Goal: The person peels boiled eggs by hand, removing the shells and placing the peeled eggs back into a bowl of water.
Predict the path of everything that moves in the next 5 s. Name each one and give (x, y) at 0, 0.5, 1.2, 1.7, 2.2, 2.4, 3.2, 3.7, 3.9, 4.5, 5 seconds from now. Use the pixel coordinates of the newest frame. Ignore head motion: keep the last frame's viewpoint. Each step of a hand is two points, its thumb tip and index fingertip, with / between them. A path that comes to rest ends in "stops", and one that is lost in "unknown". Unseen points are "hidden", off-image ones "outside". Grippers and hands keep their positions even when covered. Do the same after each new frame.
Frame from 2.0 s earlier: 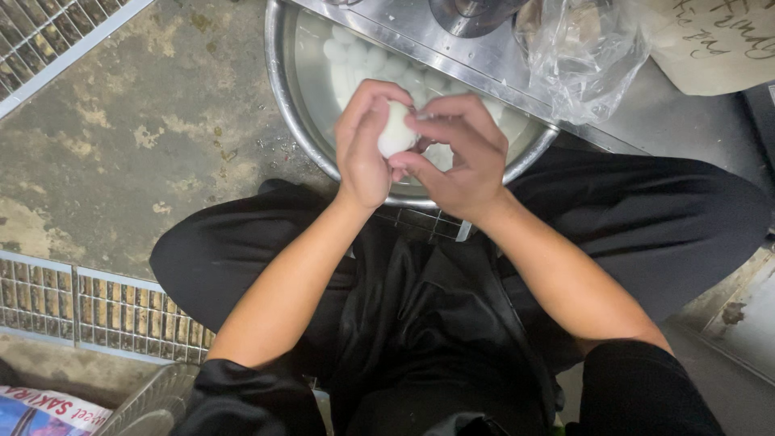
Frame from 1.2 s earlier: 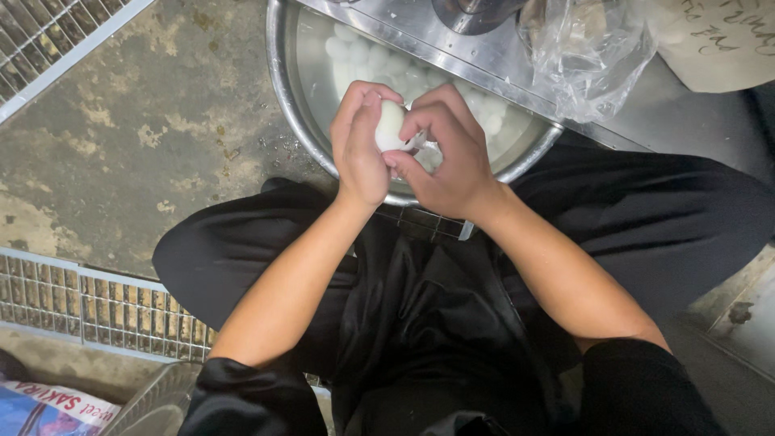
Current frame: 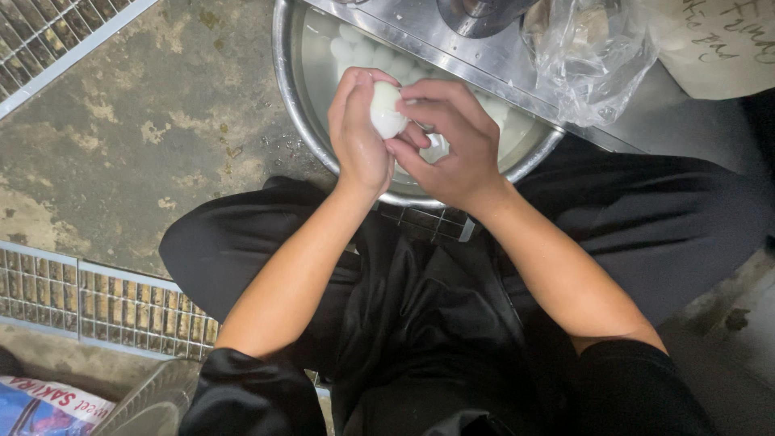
white boiled egg: (386, 110) (390, 108) (383, 97) (375, 99) (379, 98) (382, 97) (357, 86) (404, 106) (402, 107) (405, 116) (389, 101)
left hand: (360, 76)/(388, 82) (364, 75)/(391, 86) (359, 68)/(386, 71) (345, 67)/(377, 66) (347, 68)/(377, 67) (347, 66)/(378, 62) (324, 56)/(352, 49) (375, 77)/(396, 77) (368, 76)/(394, 82) (368, 88)/(391, 89) (343, 67)/(382, 70)
right hand: (387, 139)/(400, 104) (389, 141)/(418, 120) (390, 132)/(405, 96) (383, 131)/(389, 120) (385, 130)/(396, 119) (389, 132)/(399, 132) (406, 138)/(404, 131) (423, 105)/(419, 83) (425, 101)/(424, 81) (435, 100)/(426, 91) (453, 77)/(415, 84)

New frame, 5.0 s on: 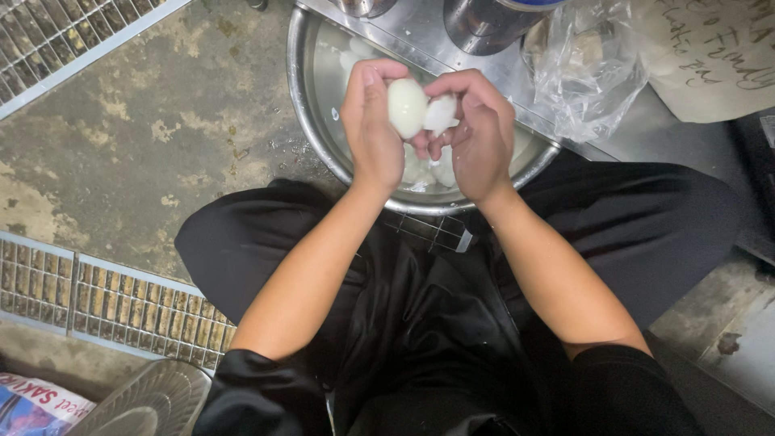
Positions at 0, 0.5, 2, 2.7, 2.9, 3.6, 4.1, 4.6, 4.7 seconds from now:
white boiled egg: (406, 107) (428, 127) (427, 127) (429, 131) (425, 140) (394, 93) (429, 104) (406, 106) (404, 105)
left hand: (365, 72)/(401, 77) (408, 101)/(430, 95) (412, 93)/(424, 99) (407, 95)/(425, 107) (412, 105)/(426, 113) (365, 63)/(401, 65) (405, 65)/(421, 77) (398, 87)/(410, 77) (397, 89)/(409, 78)
right hand: (470, 86)/(432, 91) (450, 99)/(445, 105) (447, 94)/(434, 104) (430, 124)/(441, 102) (445, 110)/(439, 114) (456, 86)/(439, 86) (421, 111)/(434, 83) (443, 100)/(431, 91) (441, 102)/(428, 91)

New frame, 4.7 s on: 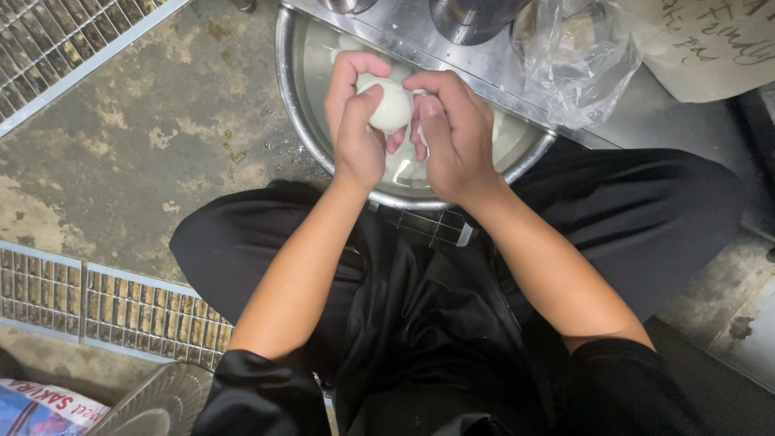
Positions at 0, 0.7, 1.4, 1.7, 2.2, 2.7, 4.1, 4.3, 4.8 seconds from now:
white boiled egg: (386, 104) (380, 114) (395, 118) (391, 112) (399, 113) (369, 98) hidden hidden (422, 151)
left hand: (377, 89)/(389, 77) (365, 103)/(388, 85) (370, 68)/(397, 84) (378, 72)/(401, 78) (401, 94)/(415, 83) (360, 71)/(379, 66) (410, 141)/(414, 114) (369, 121)/(369, 107) (424, 142)/(422, 118)
right hand: (422, 99)/(409, 89) (436, 84)/(416, 84) (441, 94)/(422, 103) (444, 91)/(432, 107) (410, 121)/(420, 114) (454, 110)/(446, 108) (450, 146)/(450, 120) (468, 149)/(483, 116) (417, 167)/(406, 132)

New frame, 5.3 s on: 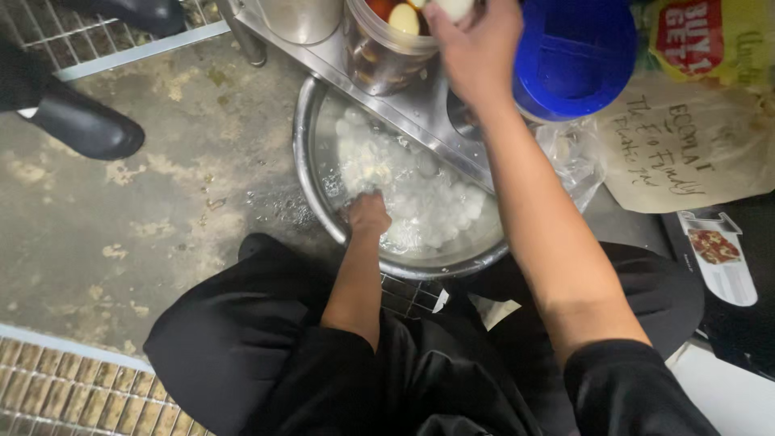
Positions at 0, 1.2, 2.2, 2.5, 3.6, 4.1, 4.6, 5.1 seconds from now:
white boiled egg: hidden (400, 219) (419, 194) (448, 170) (457, 184) (438, 216) (449, 241) (448, 241)
left hand: (379, 214)/(376, 197) (394, 207)/(391, 210) (374, 222)/(375, 217) (375, 220)/(377, 218) (415, 222)/(429, 186) (441, 238)/(454, 197) (451, 260)/(459, 224) (458, 262)/(462, 226)
right hand: (430, 3)/outside (392, 228)/(404, 204) (431, 183)/(416, 176) (435, 175)/(452, 160) (475, 166)/(454, 173) (457, 217)/(450, 199) (460, 240)/(463, 222) (474, 239)/(468, 228)

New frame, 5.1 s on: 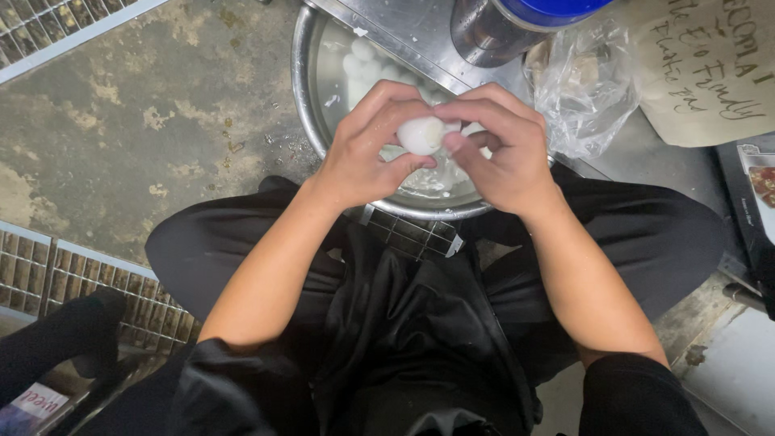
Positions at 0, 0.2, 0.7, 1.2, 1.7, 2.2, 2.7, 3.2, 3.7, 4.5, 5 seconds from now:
white boiled egg: (421, 134) (428, 134) (429, 142) (423, 143) (426, 149) (431, 148) (446, 128) (435, 131) (426, 121) (443, 153) (440, 155)
left hand: (438, 162)/(433, 113) (441, 157)/(434, 119) (435, 167)/(430, 136) (439, 164)/(424, 132) (438, 169)/(428, 134) (430, 173)/(453, 132) (462, 147)/(449, 100) (447, 155)/(445, 107) (413, 126)/(429, 90) (439, 161)/(453, 134) (442, 176)/(450, 126)
right hand: (453, 133)/(438, 114) (440, 133)/(440, 111) (453, 133)/(443, 117) (475, 124)/(451, 120) (449, 136)/(458, 133) (483, 116)/(462, 118) (479, 112)/(455, 110) (459, 118)/(453, 106) (472, 111)/(450, 103) (458, 125)/(451, 127) (457, 121)/(452, 122)

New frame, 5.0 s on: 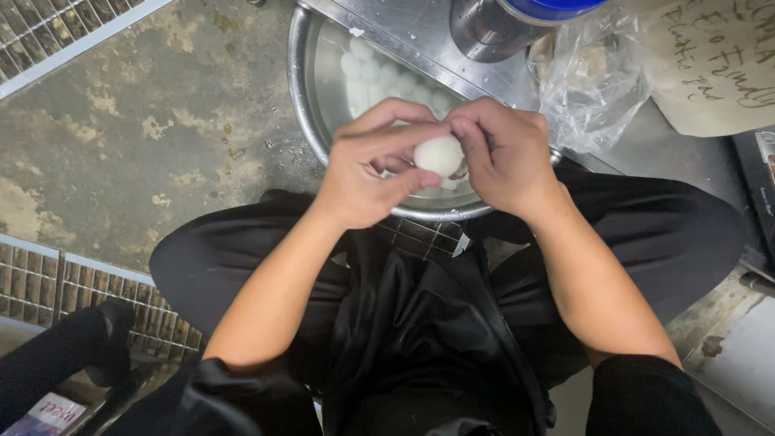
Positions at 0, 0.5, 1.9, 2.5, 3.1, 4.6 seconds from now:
white boiled egg: (438, 155) (427, 143) (433, 154) (433, 140) (423, 143) (420, 158)
left hand: (440, 178)/(447, 126) (427, 160)/(431, 114) (425, 167)/(443, 132) (440, 165)/(438, 103) (427, 165)/(427, 110) (420, 176)/(423, 138)
right hand: (455, 119)/(450, 121) (442, 136)/(443, 119) (470, 125)/(458, 123) (454, 127)/(447, 110) (445, 136)/(438, 116) (420, 188)/(459, 172)

